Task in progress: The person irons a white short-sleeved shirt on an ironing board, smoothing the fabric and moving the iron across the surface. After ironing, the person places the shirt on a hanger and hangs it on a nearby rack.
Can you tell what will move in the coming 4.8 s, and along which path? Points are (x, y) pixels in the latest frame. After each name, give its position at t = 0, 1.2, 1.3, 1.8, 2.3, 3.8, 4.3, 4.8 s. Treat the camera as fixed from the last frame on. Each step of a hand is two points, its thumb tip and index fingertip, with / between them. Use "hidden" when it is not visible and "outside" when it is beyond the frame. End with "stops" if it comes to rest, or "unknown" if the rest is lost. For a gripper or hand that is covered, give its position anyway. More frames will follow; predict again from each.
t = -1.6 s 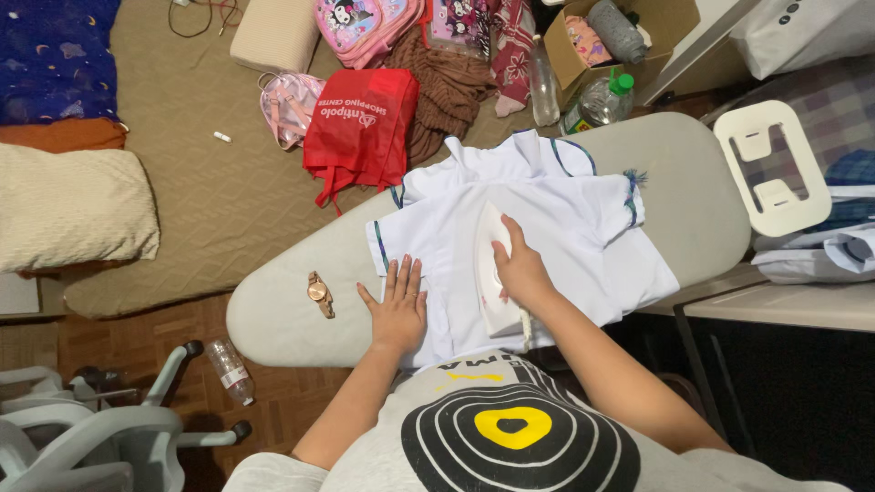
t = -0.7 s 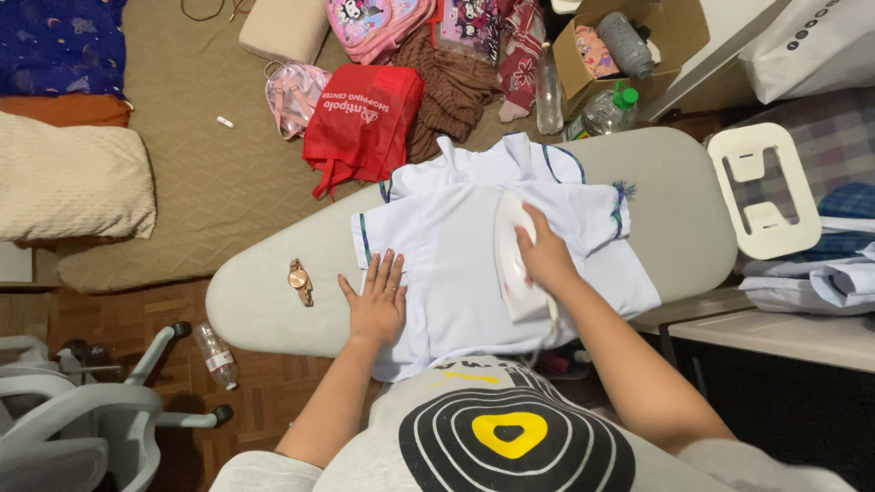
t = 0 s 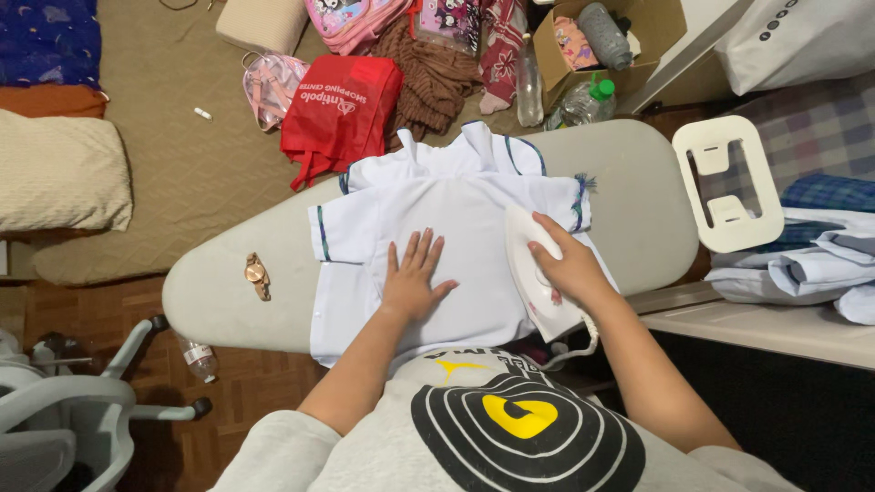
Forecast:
white electric iron: (541, 273) (508, 277) (492, 277) (482, 251) (483, 257) (481, 248) (488, 299) (454, 236)
white short-sleeved shirt with plaid trim: (458, 246) (458, 246) (458, 246) (423, 239) (433, 240) (433, 249) stops
left hand: (456, 285)/(439, 236) (442, 269)/(425, 192) (441, 259)/(420, 193) (398, 236)/(401, 204) (382, 232)/(398, 213) (363, 305)/(361, 240) (363, 304)/(361, 237) unknown
right hand: (529, 247)/(534, 215) (494, 259)/(509, 228) (478, 259)/(493, 228) (468, 240)/(467, 206) (467, 237)/(473, 208) (472, 225)/(493, 201) (480, 283)/(498, 253) (433, 213)/(441, 185)

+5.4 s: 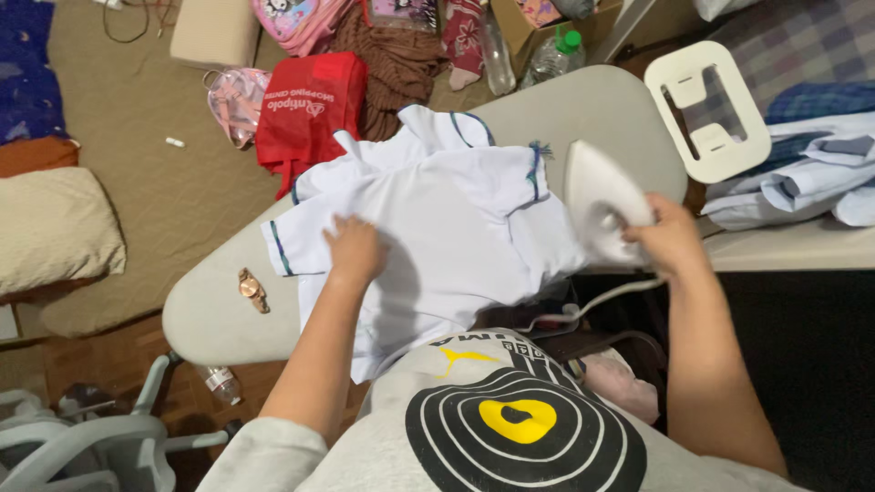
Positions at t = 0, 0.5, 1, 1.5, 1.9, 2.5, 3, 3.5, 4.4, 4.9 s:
white electric iron: (603, 202) (672, 156) (659, 145) (659, 145) (659, 145) (659, 145) (659, 145) (659, 145) (656, 140) (559, 254)
white short-sleeved shirt with plaid trim: (431, 235) (431, 220) (410, 218) (404, 226) (421, 233) (422, 230) (431, 226) (424, 219) (425, 217) (412, 230)
left hand: (385, 251)/(369, 225) (495, 179)/(490, 140) (457, 187)/(463, 171) (445, 179)/(449, 163) (356, 202)/(362, 203) (382, 169)/(383, 175) (457, 175)/(474, 161) (441, 137)/(443, 116) (471, 222)/(464, 198) (456, 273)/(426, 226)
right hand: (622, 237)/(621, 206) (645, 191)/(668, 169) (642, 204)/(671, 188) (560, 248)/(577, 235) (555, 251)/(573, 245) (571, 219)/(580, 218) (527, 263)/(535, 230) (543, 252)/(557, 219) (644, 174)/(676, 157) (552, 240)/(553, 221)

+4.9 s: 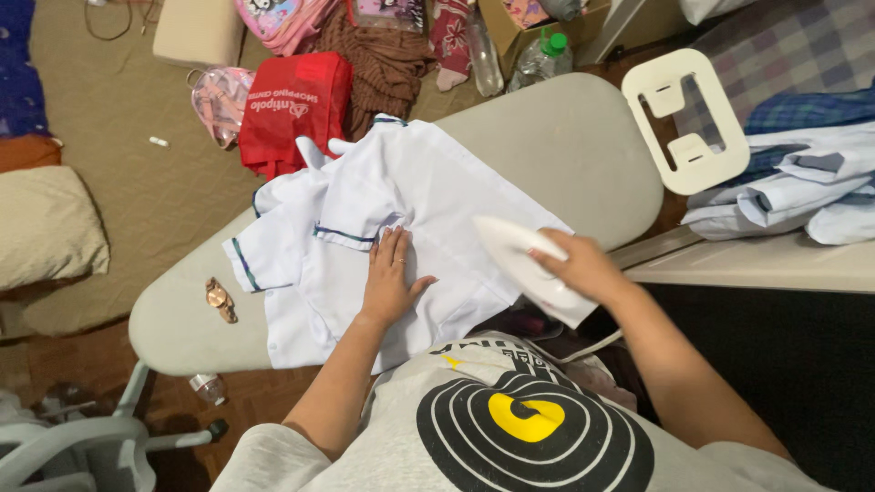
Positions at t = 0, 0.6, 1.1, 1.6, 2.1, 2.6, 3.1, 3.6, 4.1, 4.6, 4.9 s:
white electric iron: (536, 267) (492, 273) (463, 222) (555, 202) (517, 255) (496, 236) (465, 224) (516, 256) (493, 215) (507, 191) (525, 207)
left hand: (434, 280)/(404, 231) (410, 293)/(399, 256) (419, 294)/(407, 255) (451, 216)/(447, 180) (419, 196)/(409, 157) (445, 295)/(395, 227) stops
right hand: (529, 252)/(532, 232) (480, 260)/(488, 241) (450, 203)/(466, 188) (553, 183)/(549, 172) (511, 241)/(519, 225) (481, 215)/(490, 204) (448, 214)/(457, 199) (506, 242)/(513, 225) (478, 200)/(487, 184) (495, 169)/(504, 160) (512, 184)/(523, 170)

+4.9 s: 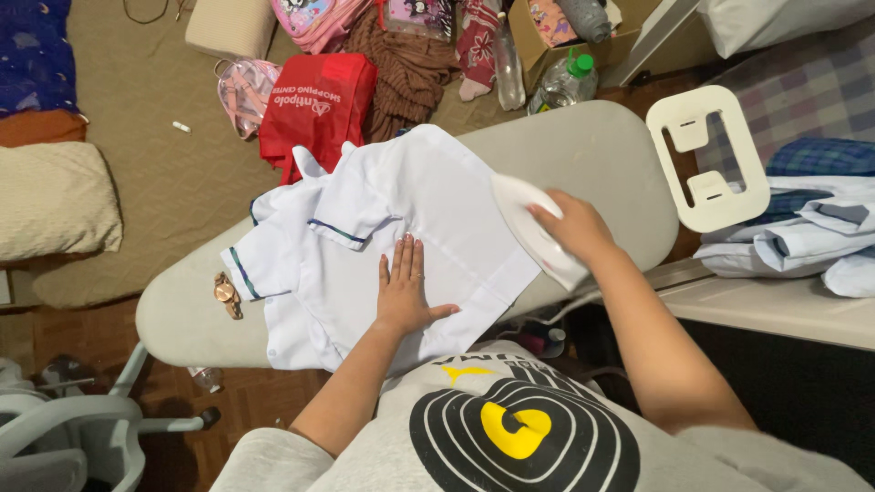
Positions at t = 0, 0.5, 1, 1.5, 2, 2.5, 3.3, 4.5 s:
white electric iron: (540, 230) (623, 264) (625, 263) (503, 231) (500, 238) (513, 263) (507, 260) (451, 229)
left hand: (457, 312)/(412, 240) (535, 285)/(524, 226) (509, 301)/(516, 261) (458, 336)/(457, 290) (396, 213)/(375, 196) (425, 201)/(441, 192) (425, 229)/(417, 194) (388, 254)/(364, 215)
right hand: (529, 207)/(540, 193) (636, 243)/(635, 242) (631, 249)/(639, 237) (495, 213)/(510, 198) (490, 219)/(496, 207) (503, 249)/(512, 233) (496, 247)/(506, 234) (432, 209)/(445, 190)

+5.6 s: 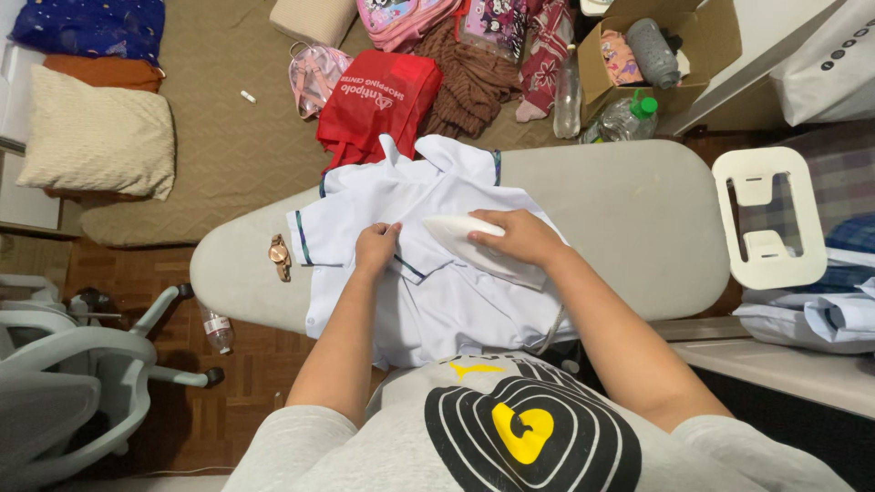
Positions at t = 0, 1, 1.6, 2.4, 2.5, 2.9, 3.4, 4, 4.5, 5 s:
white electric iron: (484, 249) (539, 259) (522, 268) (547, 245) (566, 249) (658, 242) (717, 232) stops
white short-sleeved shirt with plaid trim: (427, 260) (433, 252) (431, 251) (434, 248) (435, 250) (442, 251) (439, 246) (448, 237) (470, 263) (484, 269)
left hand: (397, 225)/(395, 238) (396, 225)/(394, 234) (397, 221)/(396, 232) (398, 219)/(395, 230) (397, 219)/(394, 229) (396, 218)/(392, 229) (393, 213)/(388, 225) (475, 241)/(483, 244) (469, 256)/(508, 199) (449, 222)/(440, 208)
right hand: (471, 237)/(471, 214) (530, 237)/(542, 218) (513, 251)/(524, 230) (534, 225)/(549, 206) (557, 226)/(574, 208) (665, 249)/(678, 227) (687, 251)/(722, 241) (519, 301)/(548, 263) (588, 276)/(595, 265) (634, 233)/(629, 231)

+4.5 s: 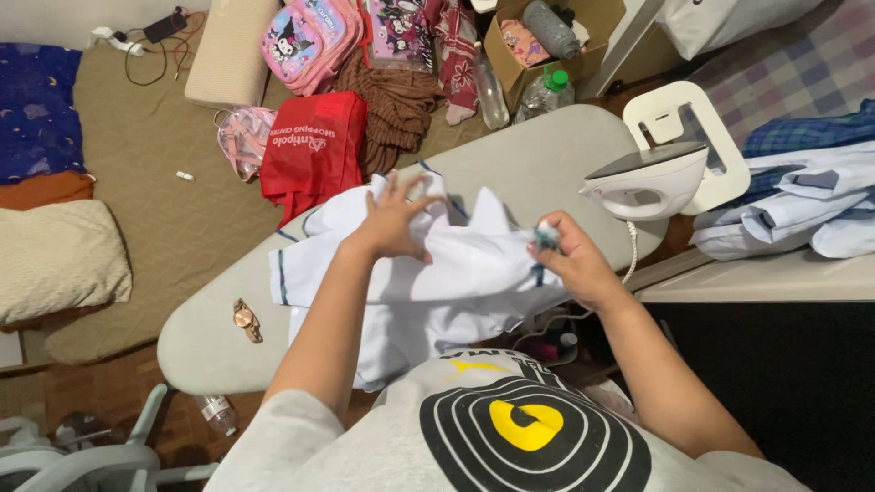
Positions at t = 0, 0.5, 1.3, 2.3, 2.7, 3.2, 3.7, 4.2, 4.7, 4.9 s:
white short-sleeved shirt with plaid trim: (424, 273) (443, 274) (404, 206) (409, 229) (424, 225) (411, 227) (405, 224) (404, 227) (407, 216) (410, 178)
left hand: (422, 266)/(441, 203) (398, 241)/(387, 230) (393, 307)/(362, 254) (400, 193)/(383, 193) (427, 146)/(425, 143) (416, 262)/(389, 230) (426, 294)/(423, 243) (415, 318)/(383, 313) (366, 254)/(361, 253) (319, 217)/(274, 185)
right hand: (533, 250)/(536, 238) (564, 197)/(560, 197) (542, 246)/(523, 239) (516, 240)/(521, 224) (535, 241)/(523, 232) (536, 239)/(543, 215) (524, 256)/(519, 231) (536, 245)/(549, 245) (545, 218)/(556, 201) (545, 167)/(543, 160)

